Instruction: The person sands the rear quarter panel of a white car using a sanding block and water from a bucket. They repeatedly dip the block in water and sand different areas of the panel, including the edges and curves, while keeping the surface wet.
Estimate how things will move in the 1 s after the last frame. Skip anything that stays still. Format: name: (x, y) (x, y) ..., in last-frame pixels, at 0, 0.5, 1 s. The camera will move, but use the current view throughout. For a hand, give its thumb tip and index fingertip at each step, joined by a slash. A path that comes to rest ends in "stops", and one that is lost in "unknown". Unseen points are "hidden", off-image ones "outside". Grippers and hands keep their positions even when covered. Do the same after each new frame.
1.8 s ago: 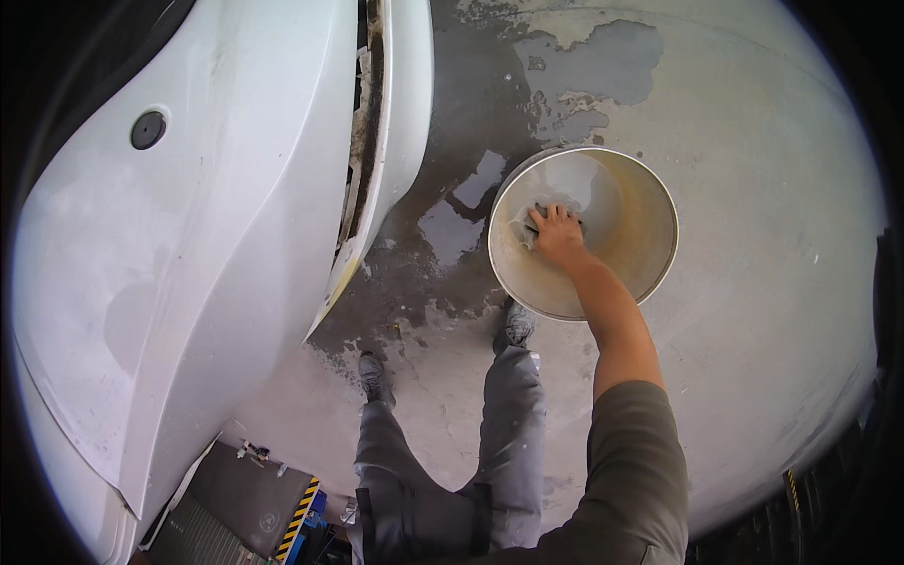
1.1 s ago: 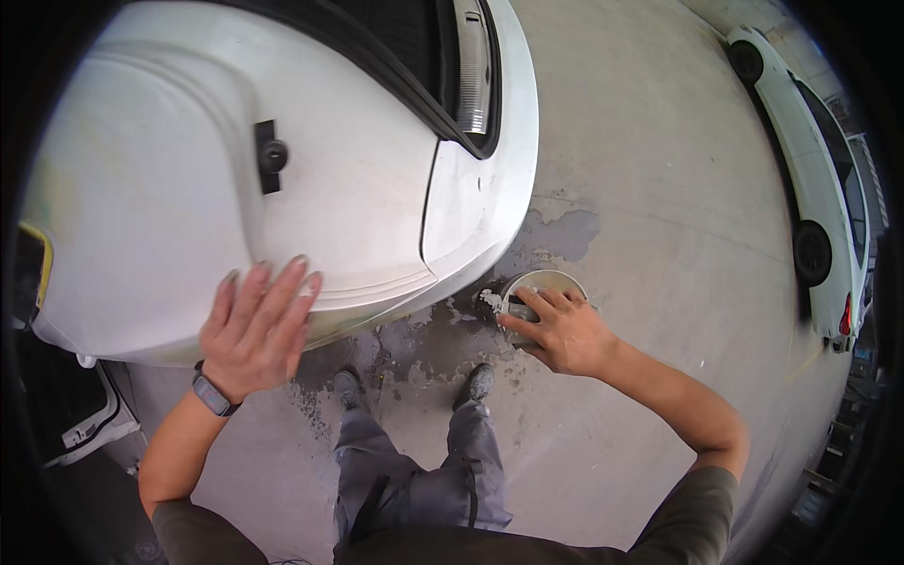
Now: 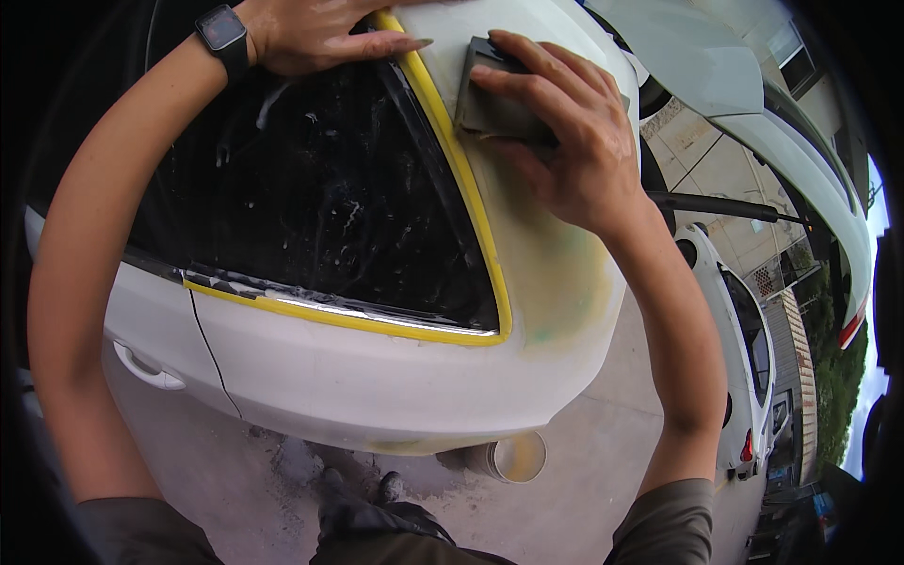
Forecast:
dark sanding block wrapped in sandpaper: (520, 99) (514, 118) (541, 166)
left hand: (409, 45)/outside (423, 7)/outside (429, 4)/outside
right hand: (524, 166)/(503, 107) (511, 155)/(476, 117) (538, 181)/(476, 153)

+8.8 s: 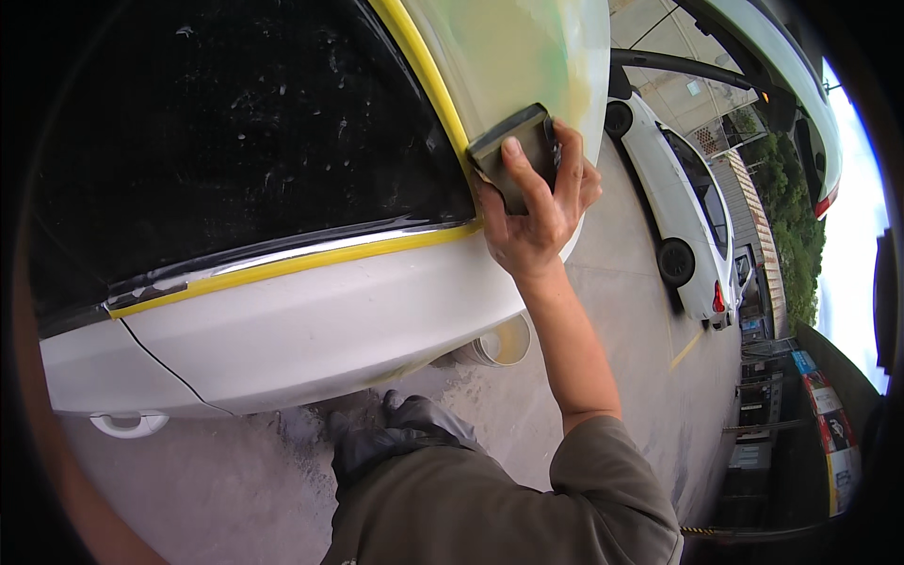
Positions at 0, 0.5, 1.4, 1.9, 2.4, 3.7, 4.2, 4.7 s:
dark sanding block wrapped in sandpaper: (520, 162) (535, 210) (554, 194) (566, 116) (588, 108) (583, 79) (578, 212) (558, 164)
right hand: (487, 199)/(499, 164) (519, 218)/(515, 204) (527, 193)/(522, 185) (536, 139)/(554, 112) (549, 127)/(583, 93) (542, 118)/(577, 78) (546, 206)/(553, 197) (544, 199)/(553, 190)

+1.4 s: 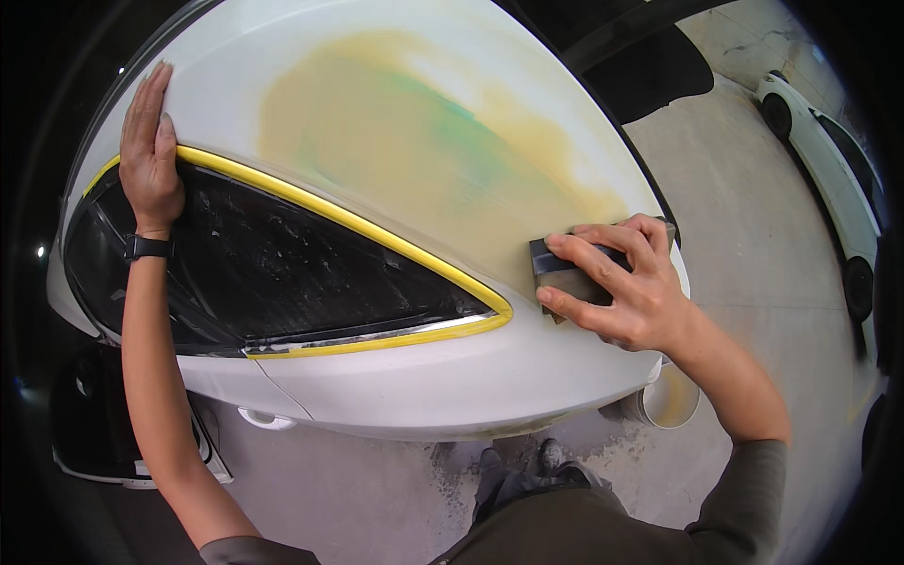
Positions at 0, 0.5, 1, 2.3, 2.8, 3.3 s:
dark sanding block wrapped in sandpaper: (582, 271) (558, 170) (588, 144) (559, 109) (645, 281) (601, 225)
right hand: (549, 275)/(526, 273) (541, 210)/(518, 180) (561, 185)/(547, 136) (545, 179)/(528, 122) (607, 278)/(598, 271) (598, 272)/(584, 265)

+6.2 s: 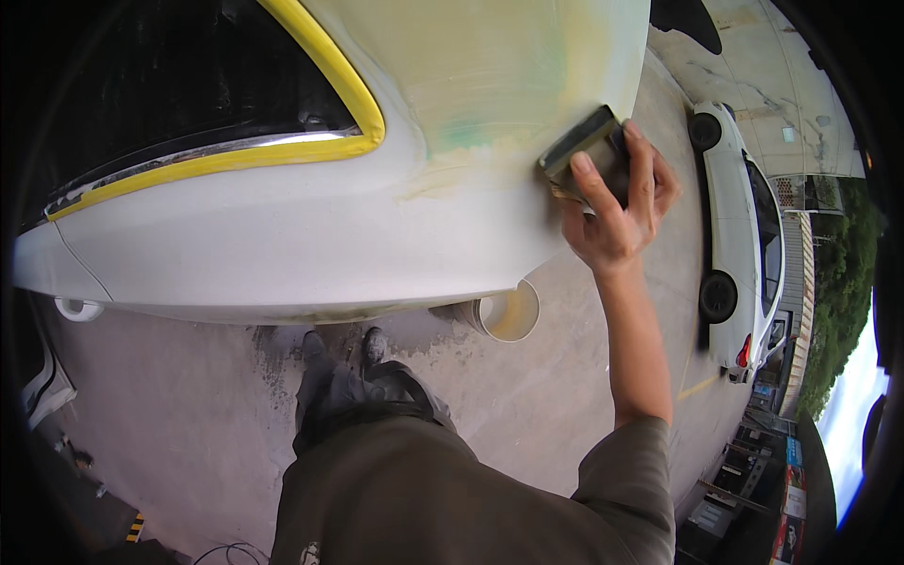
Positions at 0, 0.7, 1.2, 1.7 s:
dark sanding block wrapped in sandpaper: (593, 162) (479, 41) outside (489, 26)
right hand: (533, 169)/(521, 159) (430, 79)/(404, 58) outside (474, 83)/(408, 35)

